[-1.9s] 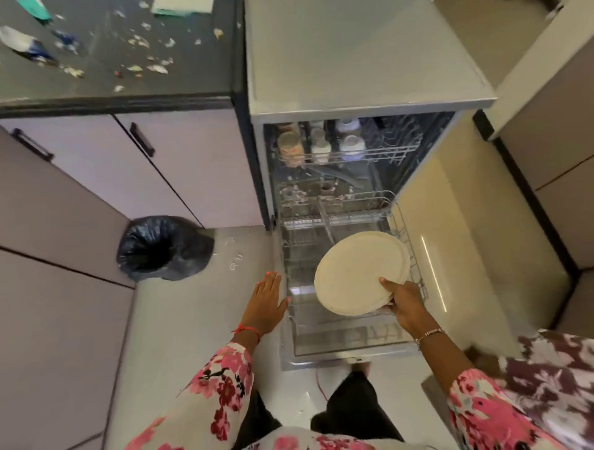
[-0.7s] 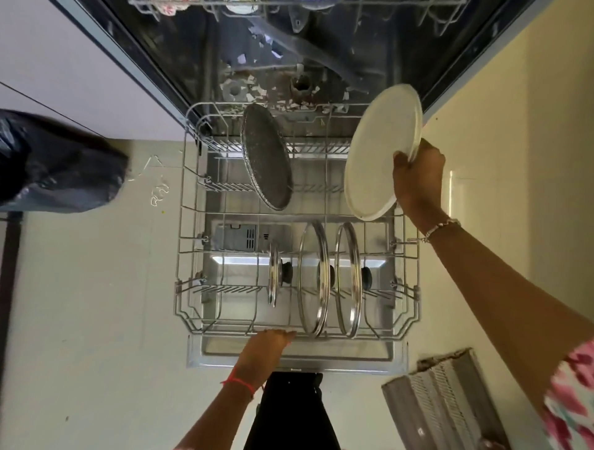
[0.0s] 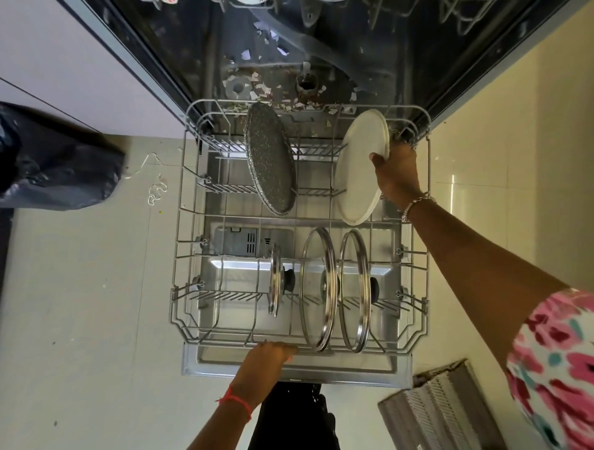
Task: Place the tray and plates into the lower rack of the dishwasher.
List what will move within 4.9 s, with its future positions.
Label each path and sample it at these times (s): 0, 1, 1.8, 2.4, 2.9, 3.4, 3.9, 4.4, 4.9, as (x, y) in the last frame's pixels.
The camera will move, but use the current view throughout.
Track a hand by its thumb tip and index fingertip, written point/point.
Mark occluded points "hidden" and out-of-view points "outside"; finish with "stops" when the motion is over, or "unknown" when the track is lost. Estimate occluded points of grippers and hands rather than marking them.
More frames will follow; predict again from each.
left hand: (288, 355)/(302, 338) (289, 351)/(296, 343) (265, 308)/(264, 300) unknown
right hand: (374, 152)/(384, 145) (376, 180)/(401, 141) (373, 212)/(390, 151) unknown

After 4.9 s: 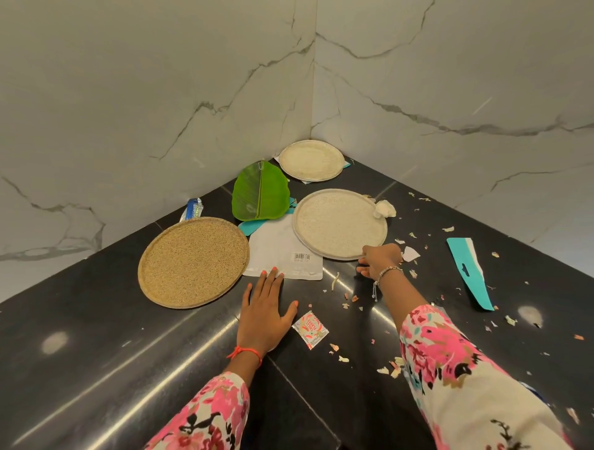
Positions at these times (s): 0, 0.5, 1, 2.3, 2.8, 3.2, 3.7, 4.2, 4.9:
cream round plate: (340, 224) (344, 226) (363, 260) hidden hidden hidden hidden outside outside
right hand: (364, 251)/(365, 256) (366, 242)/(369, 250) (382, 264)/(404, 271) unknown

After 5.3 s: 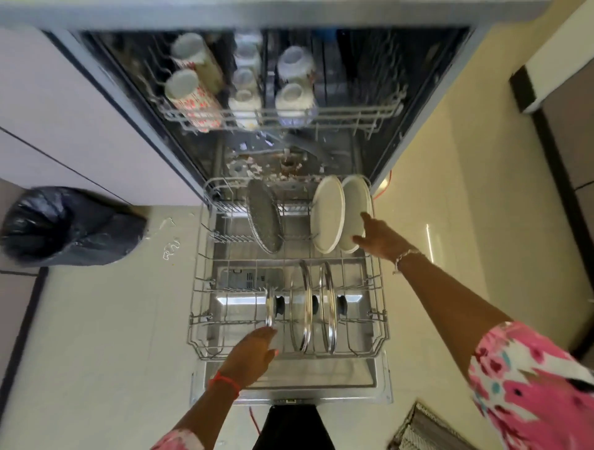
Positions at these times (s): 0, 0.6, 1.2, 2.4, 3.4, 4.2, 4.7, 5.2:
left hand: (277, 343)/(278, 320) outside outside outside outside outside outside outside
right hand: (352, 237)/(361, 214) outside/(22, 152) outside outside outside outside outside/(12, 341) outside

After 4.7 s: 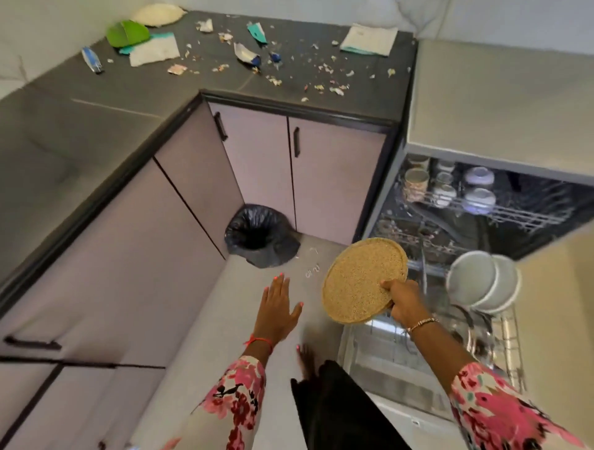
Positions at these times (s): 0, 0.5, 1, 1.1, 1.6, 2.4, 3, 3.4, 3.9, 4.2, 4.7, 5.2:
tan speckled round plate: (365, 280) (444, 364) (471, 329) (463, 316) (460, 289) (417, 258) (419, 256) (414, 260) (405, 267) (402, 275) (402, 275) hidden
left hand: (299, 299)/(284, 273) (370, 375)/(358, 341) (418, 328)/(403, 303) (418, 321)/(404, 297) (403, 296)/(394, 278) (378, 275)/(374, 258) (367, 274)/(371, 258) (367, 274)/(372, 259) (366, 273)/(370, 258) (371, 272)/(366, 254) (356, 234)/(337, 223) (214, 181)/(197, 167)
right hand: (378, 284)/(384, 282) (475, 377)/(472, 368) (508, 327)/(499, 312) (491, 319)/(492, 309) (473, 267)/(474, 268) (422, 239)/(425, 241) (420, 239)/(424, 243) (415, 242)/(417, 244) (404, 246)/(406, 250) (416, 247)/(417, 249) (393, 218)/(394, 215) (275, 171)/(281, 150)

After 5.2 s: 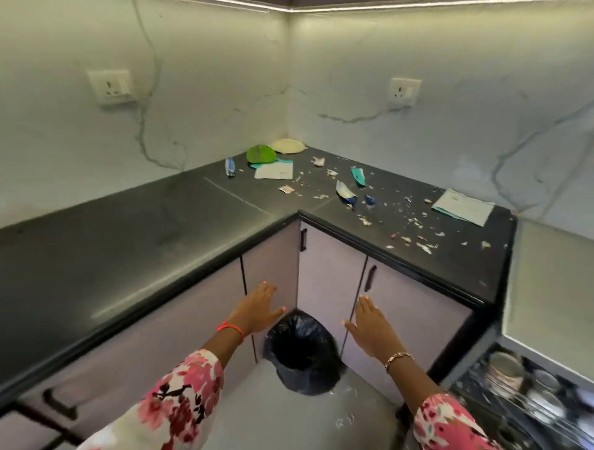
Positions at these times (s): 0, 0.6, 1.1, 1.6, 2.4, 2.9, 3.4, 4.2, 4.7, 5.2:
smaller cream plate: (288, 146) (288, 146) (288, 146) (288, 146) (287, 145) (287, 149) (299, 152) (335, 205) (366, 338) outside
left hand: (283, 305)/(273, 283) (238, 223)/(230, 212) (250, 183)/(243, 177) (255, 166)/(243, 160) (255, 167)/(244, 159) (256, 166)/(244, 159) (255, 167)/(244, 160) (277, 229)/(269, 216) (297, 357)/(290, 330) outside
right hand: (344, 316)/(355, 294) (292, 219)/(302, 207) (293, 180)/(299, 176) (295, 156)/(300, 160) (293, 148)/(299, 152) (298, 144)/(301, 150) (303, 154)/(310, 155) (339, 211)/(345, 209) (377, 347)/(381, 336) outside

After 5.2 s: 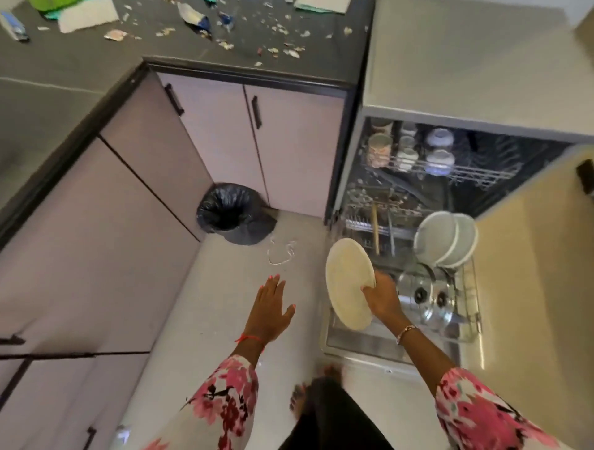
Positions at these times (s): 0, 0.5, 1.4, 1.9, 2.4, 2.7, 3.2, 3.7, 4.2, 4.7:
smaller cream plate: (351, 283) (495, 311) (505, 245) (485, 244) (481, 243) (479, 246) (480, 246) (485, 248) stops
left hand: (294, 301)/(283, 275) (408, 315)/(400, 286) (409, 324)/(411, 313) (405, 328)/(409, 328) (405, 325)/(409, 325) (405, 325)/(408, 325) (406, 325)/(408, 324) (413, 322)/(411, 323) (427, 287)/(422, 283) (308, 252)/(296, 238)
right hand: (364, 288)/(363, 276) (501, 322)/(498, 305) (508, 250)/(506, 245) (488, 244)/(485, 241) (478, 242)/(478, 236) (482, 245)/(481, 237) (476, 245)/(483, 230) (483, 259)/(494, 245) (475, 272)/(472, 259) (344, 240)/(346, 222)

